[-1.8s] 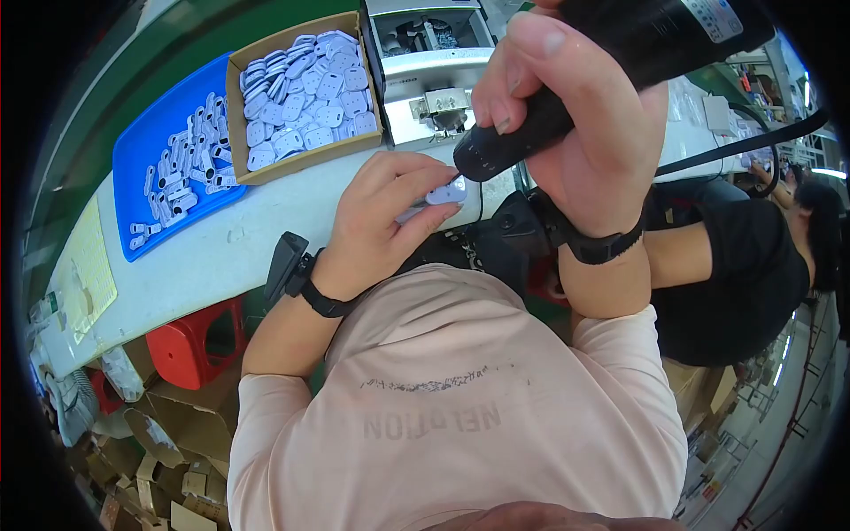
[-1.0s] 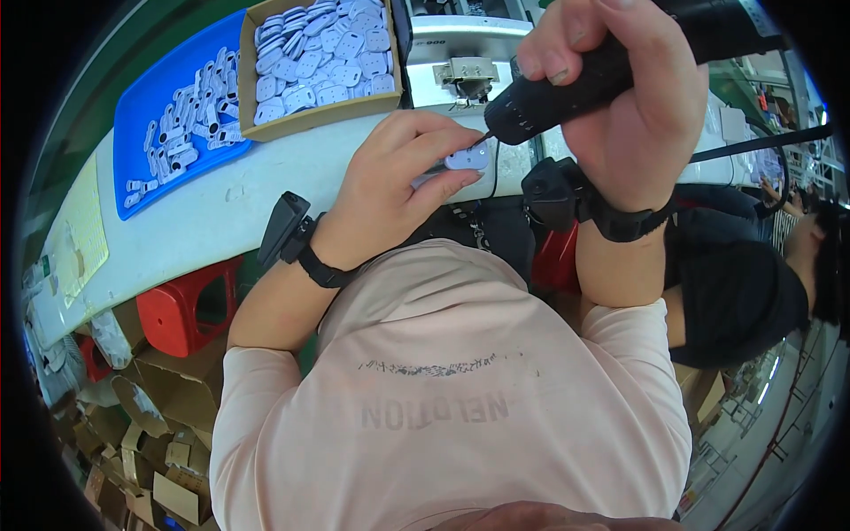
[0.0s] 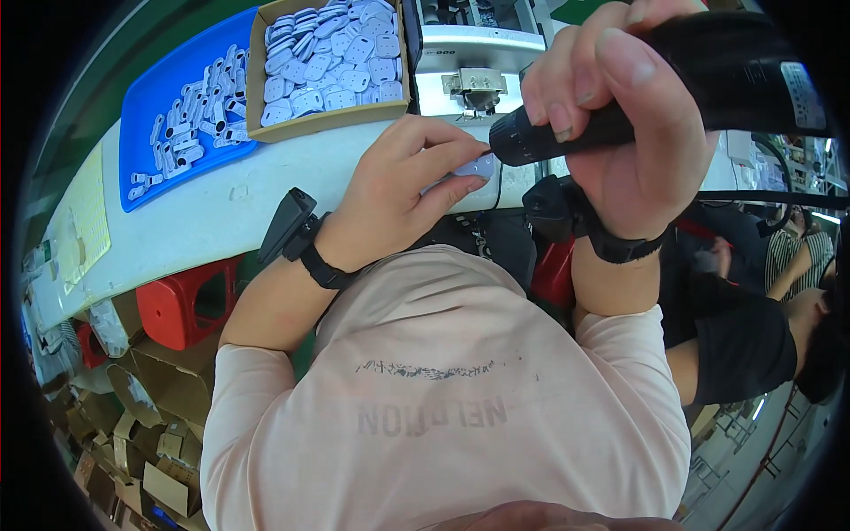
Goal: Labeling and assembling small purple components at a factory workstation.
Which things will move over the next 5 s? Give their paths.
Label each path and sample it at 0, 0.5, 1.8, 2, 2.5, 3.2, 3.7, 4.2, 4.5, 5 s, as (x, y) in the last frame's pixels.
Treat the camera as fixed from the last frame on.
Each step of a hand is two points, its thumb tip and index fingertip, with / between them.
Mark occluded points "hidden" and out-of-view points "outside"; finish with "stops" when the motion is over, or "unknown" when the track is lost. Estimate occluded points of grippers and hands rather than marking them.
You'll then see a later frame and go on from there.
black electric screwdriver: (657, 90) (613, 72) (526, 39) (700, 59) (632, 153) (563, 115) (570, 114) stops
purple handheld fan: (458, 171) (469, 167) (451, 166) (451, 160) (423, 186) (303, 179) stops
purple handheld fan: hidden (627, 11) (627, 11) (627, 11) (627, 11) (627, 11) outside (602, 2) (646, 43) (475, 159)
left hand: (473, 186)/(481, 153) (475, 179)/(486, 145) (472, 181)/(479, 138) (467, 182)/(477, 130) (420, 208)/(447, 166) (289, 208)/(287, 154) (211, 248)/(197, 220) (191, 233)/(178, 215) (231, 88)/(226, 74) (299, 80)/(309, 68)
right hand: (607, 35)/(632, 7) (628, 65)/outside (625, 114)/(625, 4) (639, 114)/(646, 20) (609, 132)/(607, 128) (552, 105)/(571, 130) (600, 22)/(619, 17) outside (673, 40)/(684, 39) (508, 154)/(534, 134)

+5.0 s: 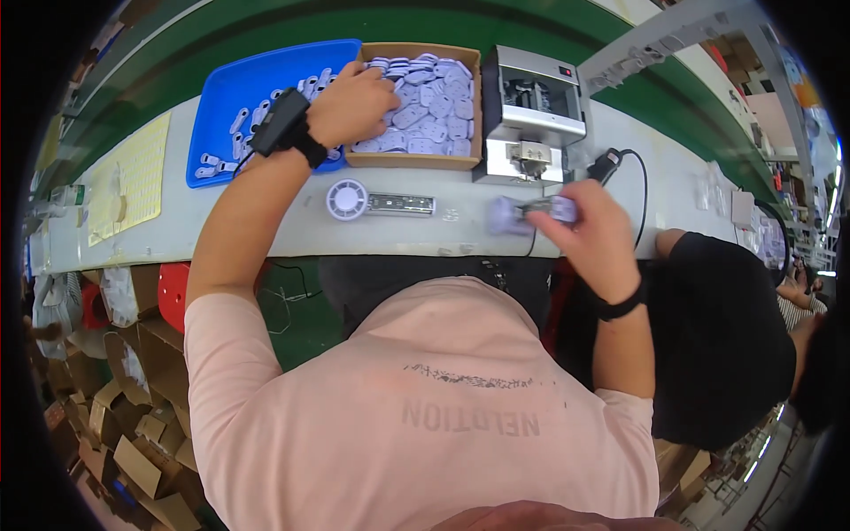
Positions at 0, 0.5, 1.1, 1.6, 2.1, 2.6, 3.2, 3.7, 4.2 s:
black electric screwdriver: (598, 173) (598, 173) (598, 173) (574, 172) (572, 159) (576, 158) (574, 167) (595, 178) (630, 207)
purple handheld fan: (529, 212) (534, 205) (536, 206) (523, 206) (527, 216) (502, 201) (520, 235) (497, 232) (534, 224)
purple rounded end cap: hidden (512, 172) (522, 194) (507, 176) (515, 184) (497, 166) (510, 199) (482, 209) (522, 227)
left hand: (378, 117)/(388, 109) (496, 181)/(508, 165) (504, 215)/(529, 208) (492, 193)/(510, 182) (501, 197)/(515, 187) (496, 178)/(507, 170) (501, 217)/(512, 199) (471, 225)/(483, 217) (518, 245)/(533, 228)
right hand: (547, 211)/(568, 198) (521, 213)/(530, 183) (517, 220)/(520, 194) (558, 161)/(573, 164) (557, 155)/(579, 162) (562, 155)/(584, 161) (569, 167)/(591, 168) (581, 179)/(592, 177) (601, 189)/(634, 177)

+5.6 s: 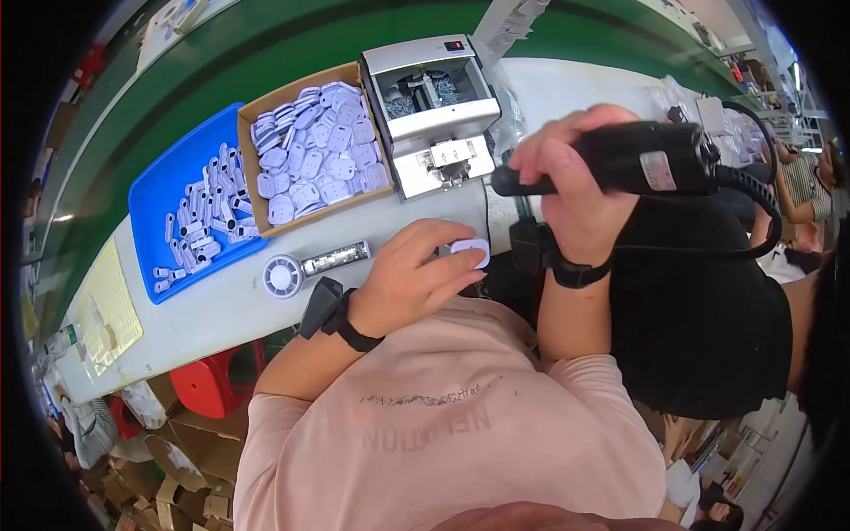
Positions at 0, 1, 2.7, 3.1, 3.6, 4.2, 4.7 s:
black electric screwdriver: (604, 162) (649, 237) (628, 193) (633, 261) (622, 291) (544, 125) (652, 258)
left hand: (475, 276)/(480, 253) (474, 256)/(469, 218) (481, 270)/(469, 234) (481, 265)/(478, 241) (487, 265)/(485, 242) (479, 269)/(463, 246) (479, 261)/(483, 229)
right hand: (533, 145)/(571, 112) (597, 246)/(659, 163) (553, 187)/(590, 128) (610, 288)/(628, 197) (565, 315)/(604, 233) (475, 140)/(489, 107) (627, 267)/(678, 189)

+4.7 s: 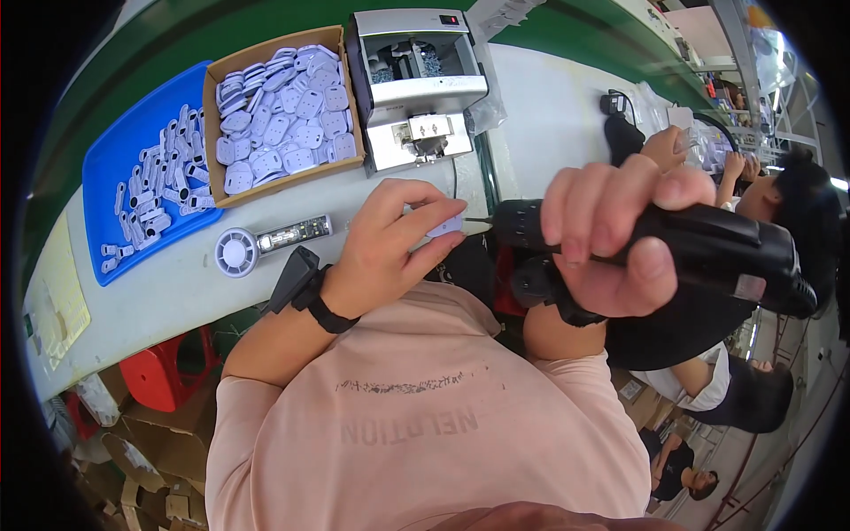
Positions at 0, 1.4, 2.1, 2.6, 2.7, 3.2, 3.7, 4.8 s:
black electric screwdriver: (651, 243) (491, 122) (506, 140) stops
purple handheld fan: (272, 242) (272, 242) (272, 242) (272, 242) (272, 242) (200, 260) (220, 254) (220, 254)
purple handheld fan: (436, 231) (377, 198) (445, 215) (377, 219) (379, 219) (362, 218) stops
purple rounded end cap: (445, 224) (368, 184) hidden hidden hidden hidden hidden hidden
left hand: (450, 240)/(459, 206) (374, 206)/(369, 158) (413, 227)/(437, 195) (347, 256)/(354, 214) (316, 259)/(320, 217) (217, 266)/(206, 239) (219, 160)/(214, 143) (172, 198)/(176, 171)
right hand: (635, 248)/(686, 178) (483, 99)/(485, 103) (461, 232)/(474, 189) (427, 222)/(421, 197) (430, 224)/(422, 199) (419, 220)/(410, 194) (449, 233)/(450, 202) (434, 226)/(428, 199)

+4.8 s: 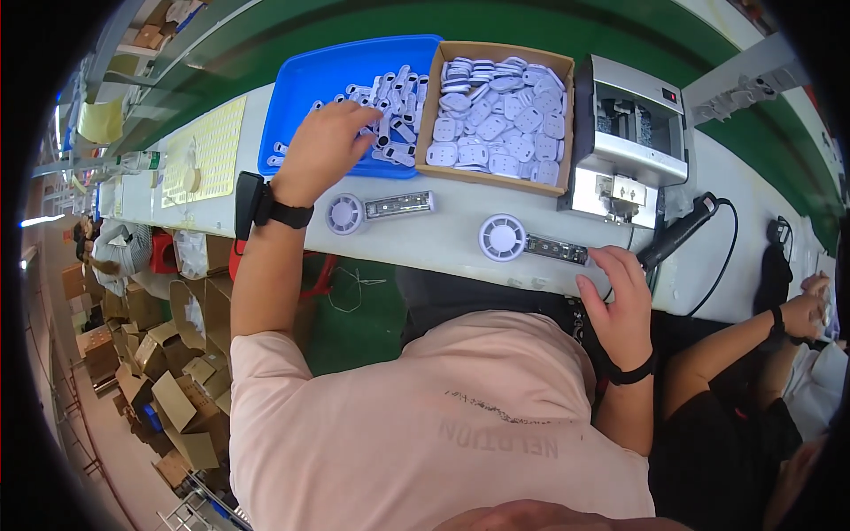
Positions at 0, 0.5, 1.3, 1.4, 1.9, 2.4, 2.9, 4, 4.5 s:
purple handheld fan: (533, 243) (533, 243) (520, 243) (516, 242) (497, 233) (501, 224) (521, 219) (506, 234) (500, 250)
purple handle cover with black circle: (368, 131) (382, 132) (553, 252) (545, 247) (530, 236) (527, 230) (539, 228) (524, 243) (515, 257)
left hand: (365, 139)/(378, 118) (373, 150)/(371, 135) (507, 264)/(524, 233) (507, 262)/(531, 229) (508, 242)/(522, 227) (512, 242)/(521, 228) (520, 234)/(529, 226) (509, 265)/(523, 237) (503, 272)/(523, 244)
right hand: (591, 279)/(598, 252) (588, 279)/(598, 251) (567, 271)/(570, 252) (559, 267)/(560, 251) (543, 258)/(551, 256) (536, 255)/(548, 254) (538, 241)/(551, 234) (524, 266)/(534, 245) (518, 279)/(532, 259)

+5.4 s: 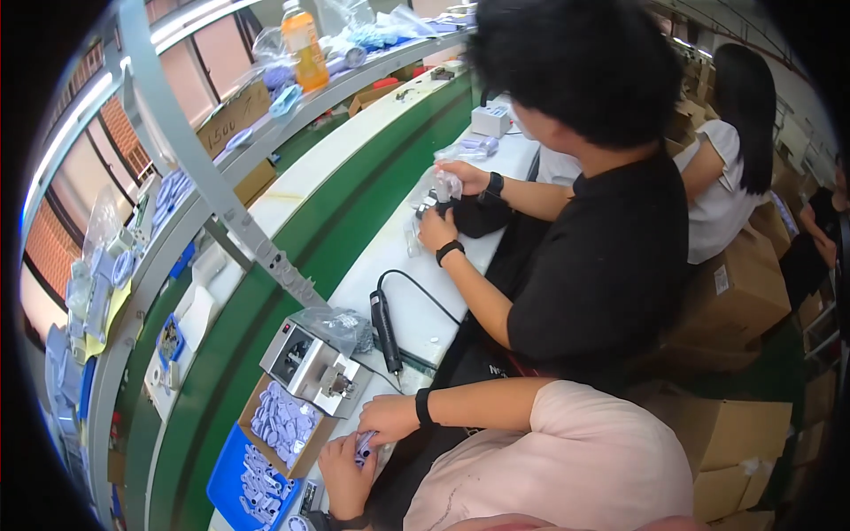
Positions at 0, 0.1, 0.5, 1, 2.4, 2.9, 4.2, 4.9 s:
purple handheld fan: (363, 450) (363, 452) (355, 444) (372, 426) (364, 476) (355, 456) (361, 453) (365, 449)
purple handle cover with black circle: (365, 443) (364, 444) (358, 444) hidden (378, 475) (377, 450) stops
left hand: (378, 459)/(363, 440) (379, 462)/(363, 445) (364, 456)/(354, 442) (371, 446)/(361, 432) (354, 497)/(341, 479) (345, 460)/(329, 442) (349, 453)/(335, 441) (341, 460)/(332, 444)
right hand: (378, 445)/(375, 434) (372, 447)/(370, 436) (365, 437)/(367, 426) (377, 407)/(376, 408) (388, 480)/(358, 467) (381, 452)/(366, 443) (391, 447)/(370, 440) (387, 447)/(370, 438)

